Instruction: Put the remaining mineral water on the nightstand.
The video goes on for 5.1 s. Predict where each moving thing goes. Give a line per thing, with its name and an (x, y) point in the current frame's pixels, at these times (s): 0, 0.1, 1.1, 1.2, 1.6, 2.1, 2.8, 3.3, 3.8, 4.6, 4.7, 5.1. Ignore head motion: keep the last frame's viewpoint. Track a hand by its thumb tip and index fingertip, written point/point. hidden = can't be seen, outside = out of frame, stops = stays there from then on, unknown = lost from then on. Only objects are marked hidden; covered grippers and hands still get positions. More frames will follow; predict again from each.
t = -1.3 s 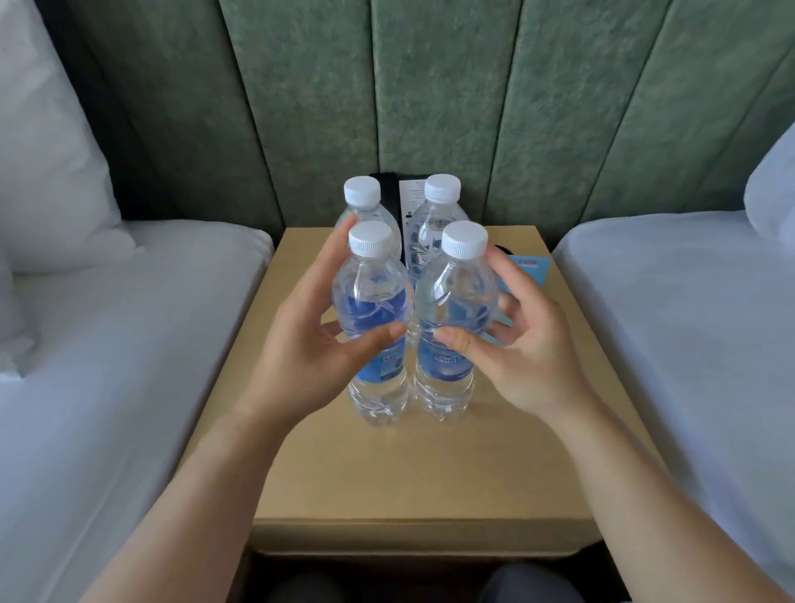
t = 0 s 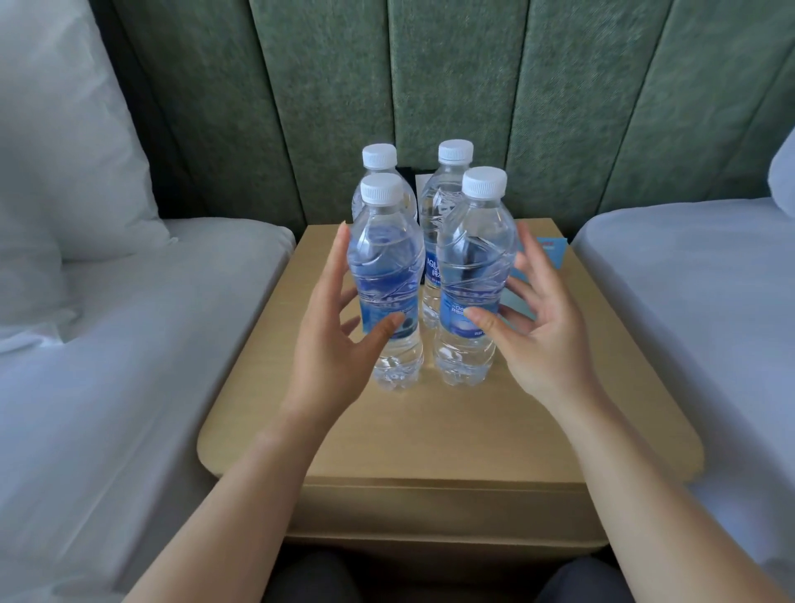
left hand: (399, 314)/(345, 228) (401, 320)/(339, 233) (405, 336)/(354, 259) (401, 338)/(352, 258) (404, 338)/(370, 278) (404, 336)/(363, 281) (409, 337)/(371, 277) (408, 327)/(373, 272) (404, 330)/(368, 273) stops
right hand: (467, 311)/(525, 226) (461, 326)/(523, 240) (457, 333)/(502, 263) (458, 334)/(494, 273) (453, 331)/(494, 272) (458, 328)/(487, 273) (451, 324)/(478, 273) (454, 322)/(482, 272) (450, 327)/(485, 273) (444, 330)/(480, 278) (447, 332)/(479, 276) (451, 329)/(477, 282)

